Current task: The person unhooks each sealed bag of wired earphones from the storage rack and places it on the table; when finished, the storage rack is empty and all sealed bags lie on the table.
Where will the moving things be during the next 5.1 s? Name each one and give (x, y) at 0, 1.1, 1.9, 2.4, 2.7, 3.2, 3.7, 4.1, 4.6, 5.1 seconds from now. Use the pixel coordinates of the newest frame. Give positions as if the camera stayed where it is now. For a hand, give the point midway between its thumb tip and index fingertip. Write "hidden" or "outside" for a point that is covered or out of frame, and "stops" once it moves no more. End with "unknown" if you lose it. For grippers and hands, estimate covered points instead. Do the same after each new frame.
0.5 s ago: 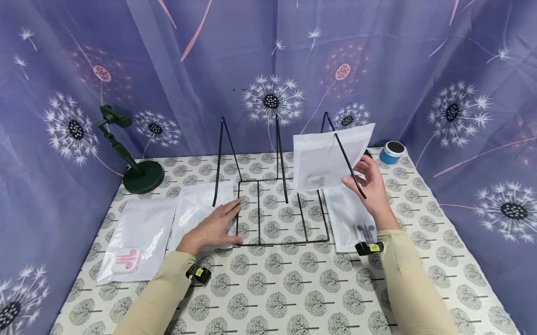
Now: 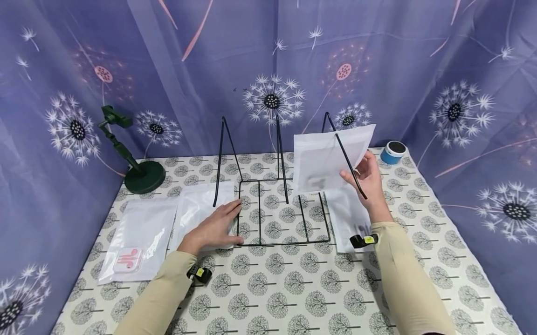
white sealed bag of wired earphones: (329, 160) (330, 162) (333, 170) (335, 174) (337, 179) (339, 185) (342, 193) (344, 196) (348, 201) (351, 205)
right hand: (351, 161) (352, 166) (357, 171) (359, 177) (362, 181) (365, 186) (369, 191) (371, 194) (374, 200) (377, 203)

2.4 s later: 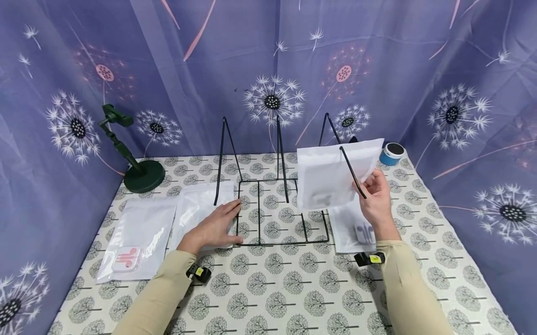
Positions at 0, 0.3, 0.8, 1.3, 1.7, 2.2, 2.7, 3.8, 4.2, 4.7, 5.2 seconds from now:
white sealed bag of wired earphones: (335, 175) (336, 179) (339, 186) (341, 193) (344, 196) (347, 201) (350, 206) (355, 215) (361, 220) (373, 224) (391, 218)
right hand: (359, 178) (361, 181) (364, 187) (368, 192) (370, 195) (373, 200) (376, 204) (386, 215) (390, 219) (401, 222) (421, 216)

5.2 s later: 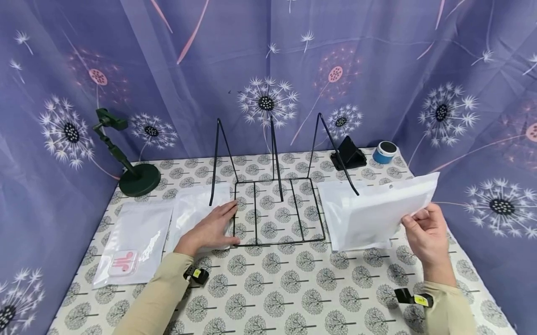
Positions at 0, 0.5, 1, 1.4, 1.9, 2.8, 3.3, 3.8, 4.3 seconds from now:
white sealed bag of wired earphones: (384, 214) (400, 207) (416, 203) (423, 205) (425, 206) (411, 204) (413, 208) (409, 212) hidden
right hand: (413, 212) (428, 207) (444, 204) (452, 205) (455, 205) (436, 198) stops

